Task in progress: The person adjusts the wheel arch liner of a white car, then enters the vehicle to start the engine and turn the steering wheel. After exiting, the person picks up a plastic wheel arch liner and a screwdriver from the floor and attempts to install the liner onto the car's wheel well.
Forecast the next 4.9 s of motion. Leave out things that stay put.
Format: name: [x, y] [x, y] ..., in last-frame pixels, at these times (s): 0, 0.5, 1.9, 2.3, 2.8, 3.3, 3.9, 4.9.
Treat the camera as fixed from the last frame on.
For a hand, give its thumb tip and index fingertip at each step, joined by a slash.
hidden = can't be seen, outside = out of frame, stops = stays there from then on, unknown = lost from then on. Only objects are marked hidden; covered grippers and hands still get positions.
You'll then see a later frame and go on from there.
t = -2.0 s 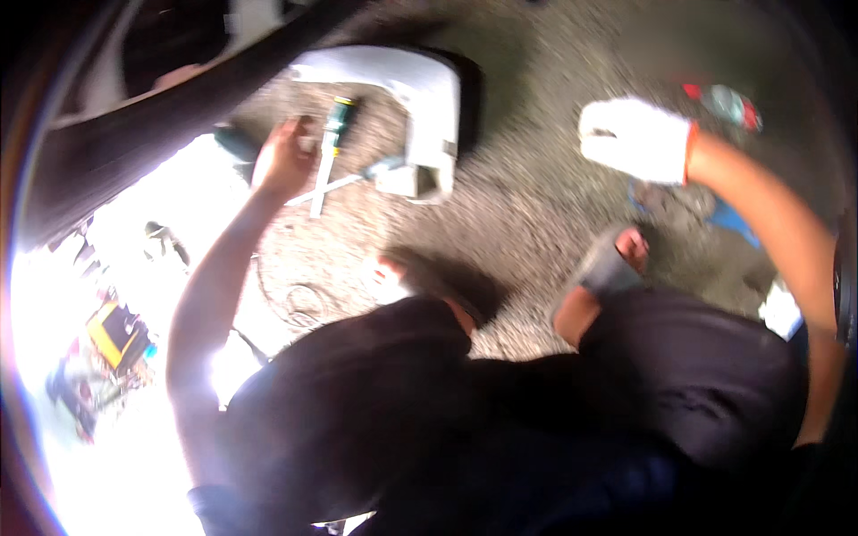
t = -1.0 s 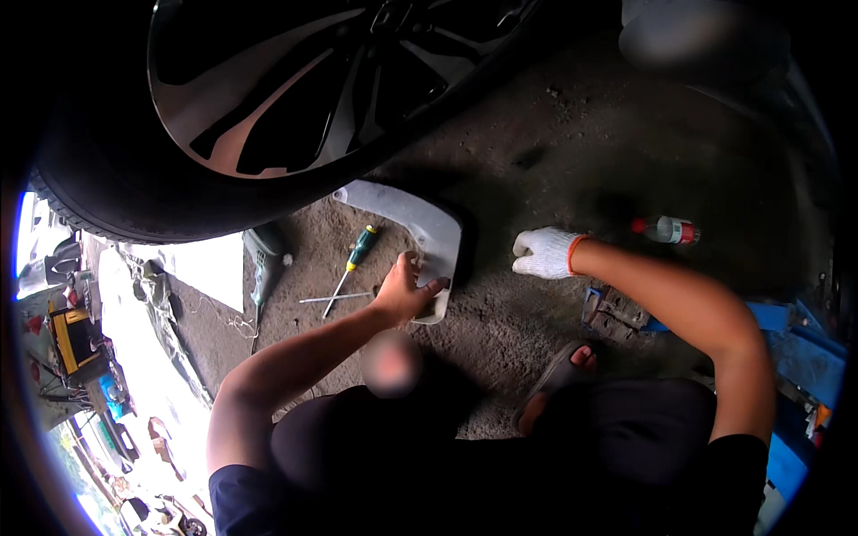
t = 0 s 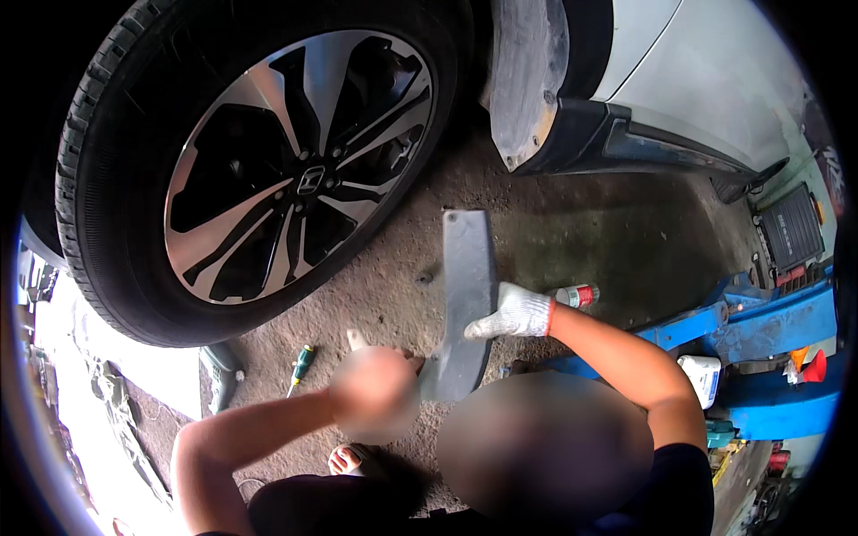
gray curved plastic wheel arch liner piece (mud flap): [466, 311] [515, 233] [444, 282] [476, 240] [542, 210] [532, 178] [537, 193] [538, 164]
left hand: [405, 404]/[416, 368] [453, 276]/[439, 263] [396, 282]/[400, 280] [424, 242]/[447, 241] [495, 200]/[521, 200] [485, 175]/[513, 173] [491, 203]/[506, 208] [499, 162]/[497, 175]
right hand: [466, 336]/[460, 317] [505, 261]/[526, 240] [506, 255]/[510, 249] [516, 217]/[532, 201] [569, 193]/[588, 180] [550, 156]/[571, 132] [557, 167]/[575, 157] [563, 143]/[589, 128]

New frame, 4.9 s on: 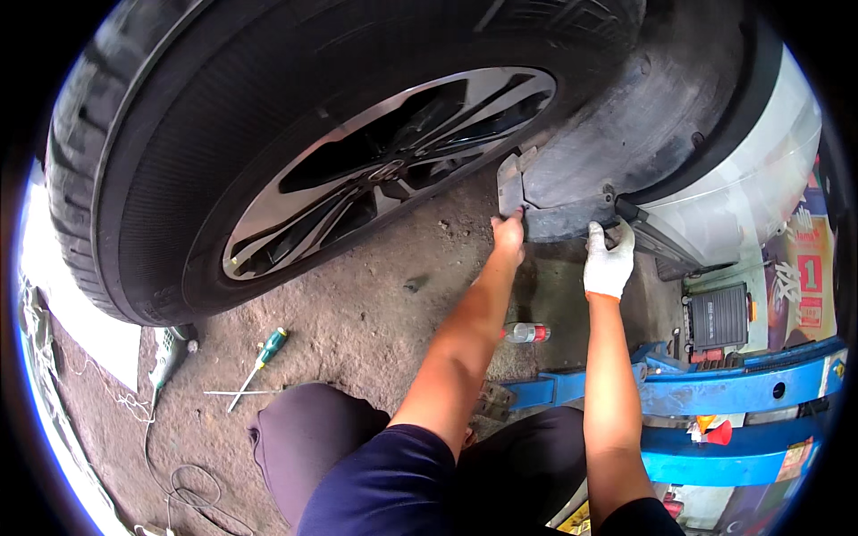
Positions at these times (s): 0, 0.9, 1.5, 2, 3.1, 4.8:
gray curved plastic wheel arch liner piece (mud flap): [552, 222] [487, 246] [442, 257] [479, 260] [571, 349] [553, 288]
left hand: [515, 205]/[502, 212] [490, 238]/[498, 243] [456, 245]/[470, 243] [467, 231]/[442, 218] [494, 300]/[487, 275] unknown
right hand: [594, 225]/[614, 219] [494, 289]/[502, 276] [527, 289]/[537, 270] [527, 291]/[521, 277] [569, 305]/[540, 282] unknown

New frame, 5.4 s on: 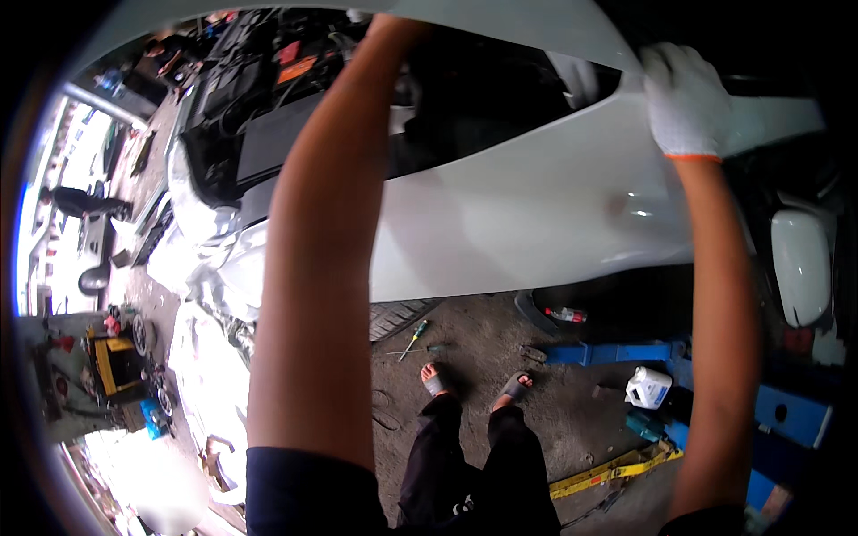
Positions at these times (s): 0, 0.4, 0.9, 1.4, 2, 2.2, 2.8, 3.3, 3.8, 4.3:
left hand: [426, 11]/[422, 7] [419, 125]/[404, 112] [524, 410]/[521, 399] [356, 295]/[339, 288] [308, 165]/[296, 151] [309, 162]/[298, 150] [299, 162]/[283, 151] [331, 181]/[324, 155] [310, 211]/[306, 161] [327, 187]/[327, 167]
right hand: [666, 71]/[660, 49] [683, 65]/[686, 52] [686, 71]/[687, 62] [671, 76]/[677, 75] [676, 87]/[682, 89] [677, 88]/[685, 88] [493, 246]/[497, 220] outside outside outside

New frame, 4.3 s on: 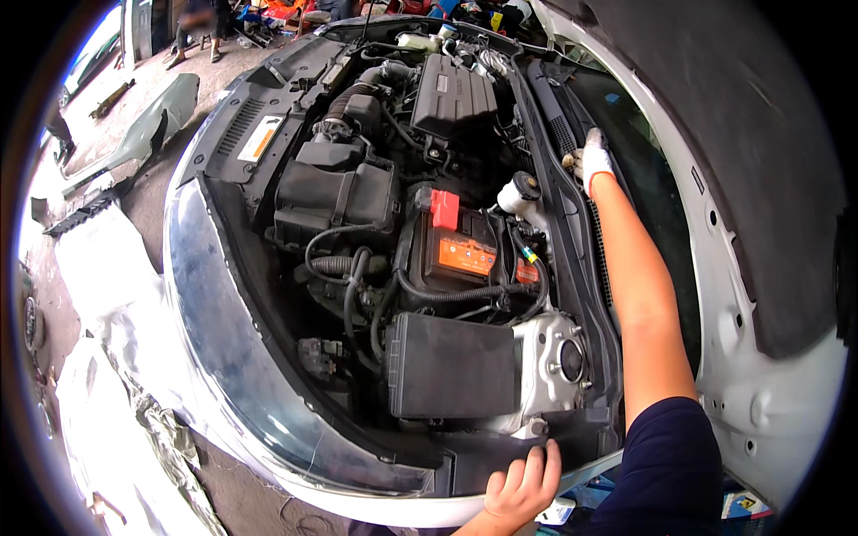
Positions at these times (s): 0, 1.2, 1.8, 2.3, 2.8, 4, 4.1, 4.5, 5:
small dark fastener clip: hidden hidden [490, 431] [501, 422] [515, 424] stops
left hand: [543, 458]/[548, 443] [486, 510]/[483, 507] [487, 434]/[487, 430] [499, 420]/[500, 417] [512, 426]/[513, 421] stops
right hand: [590, 132]/[571, 152] [528, 498]/[522, 492] [516, 496]/[514, 493] [513, 498]/[511, 495] [522, 456]/[525, 451] [514, 436]/[524, 437] stops

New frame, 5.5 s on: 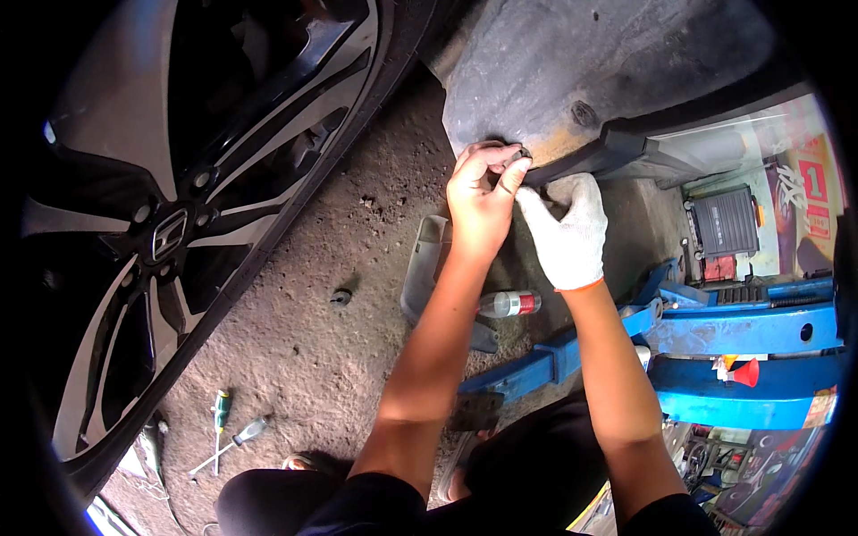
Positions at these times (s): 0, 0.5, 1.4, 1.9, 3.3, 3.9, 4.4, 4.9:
gray curved plastic wheel arch liner piece (mud flap): [416, 295] [416, 295] [416, 295] [416, 295] [421, 293] [402, 301] [448, 327] [436, 181]
left hand: [526, 165]/[516, 150] [514, 168]/[509, 151] [512, 169]/[505, 153] [517, 167]/[514, 146] [309, 332]/[312, 311] [352, 326]/[343, 323] [467, 375]/[453, 311] [472, 235]/[451, 175]
right hand: [523, 195]/[556, 188] [527, 201]/[556, 192] [527, 199]/[556, 192] [526, 197]/[556, 193] [456, 350]/[461, 312] [470, 354]/[473, 312] [473, 287]/[480, 265] [502, 264]/[525, 218]

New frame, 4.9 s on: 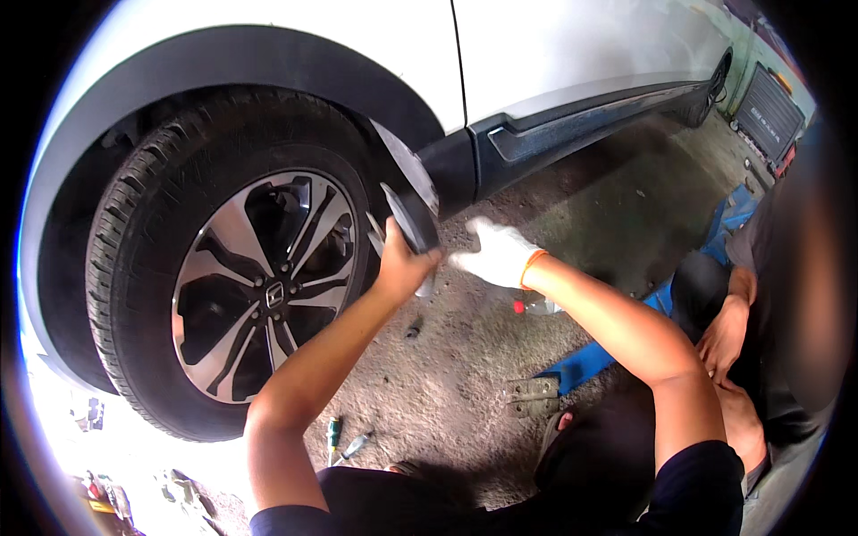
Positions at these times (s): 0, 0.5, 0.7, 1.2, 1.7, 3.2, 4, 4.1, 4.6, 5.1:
gray curved plastic wheel arch liner piece (mud flap): [417, 230] [436, 199] [431, 187] [475, 169] [461, 177] hidden hidden hidden hidden hidden
left hand: [436, 252]/[409, 223] [450, 225]/[426, 193] [448, 215]/[421, 185] [469, 208]/[425, 182] [461, 214]/[430, 191] unknown
right hand: [449, 259]/[470, 224] [440, 261]/[459, 236] [436, 260]/[446, 239] [448, 225]/[454, 220] [460, 231]/[464, 225] unknown

